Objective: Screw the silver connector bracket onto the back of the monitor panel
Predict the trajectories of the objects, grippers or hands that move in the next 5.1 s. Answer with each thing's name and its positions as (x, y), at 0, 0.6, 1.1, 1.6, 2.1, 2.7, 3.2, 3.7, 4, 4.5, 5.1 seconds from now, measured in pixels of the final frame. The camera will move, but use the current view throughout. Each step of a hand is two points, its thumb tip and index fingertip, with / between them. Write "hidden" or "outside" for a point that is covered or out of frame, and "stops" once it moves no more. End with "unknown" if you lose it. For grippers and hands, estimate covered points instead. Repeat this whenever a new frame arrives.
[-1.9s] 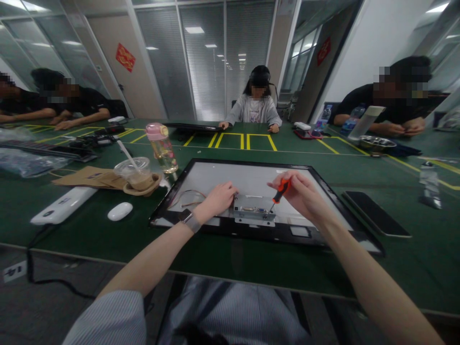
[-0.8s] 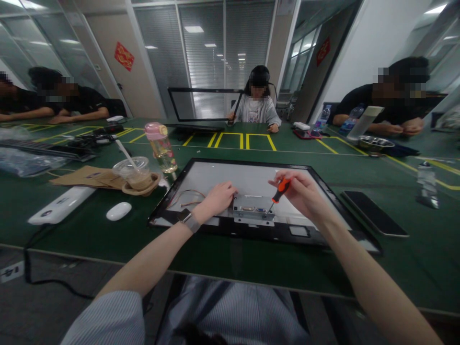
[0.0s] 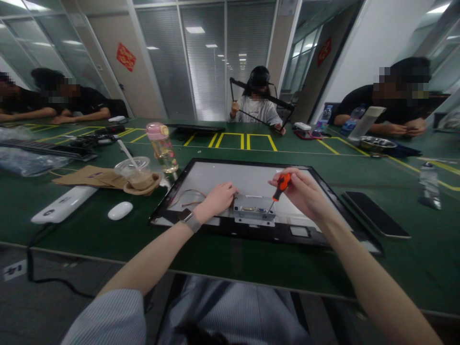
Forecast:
right hand: (291, 175)/(283, 174) (291, 174)/(284, 173) (292, 173)/(283, 172) (289, 175)/(279, 175) (286, 177)/(278, 174) (288, 177)/(277, 174) (285, 179)/(277, 175) (282, 183)/(280, 179) (289, 176)/(279, 176) stops

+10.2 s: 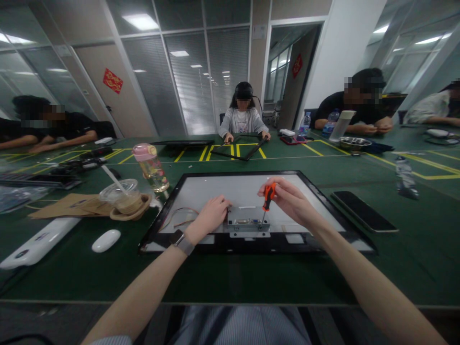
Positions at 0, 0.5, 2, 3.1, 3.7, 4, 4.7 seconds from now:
orange and black screwdriver: (267, 201) (269, 201) (257, 203) (246, 204) (240, 201) stops
right hand: (275, 186)/(267, 186) (272, 186)/(266, 186) (259, 199)/(264, 189) (248, 201)/(244, 190) (234, 198)/(234, 189) (242, 191)/(231, 187) (242, 192)/(232, 192)

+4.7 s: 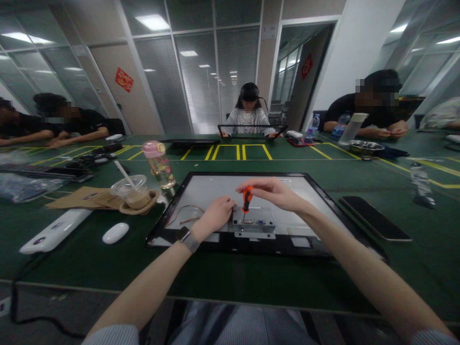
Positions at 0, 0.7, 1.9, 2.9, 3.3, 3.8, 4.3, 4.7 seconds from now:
right hand: (250, 192)/(239, 191) (245, 194)/(248, 194) (244, 197)/(240, 194) (248, 190)/(244, 193) (249, 194)/(245, 194) (249, 191)/(248, 192) (251, 185)/(245, 186) (254, 183)/(246, 186)

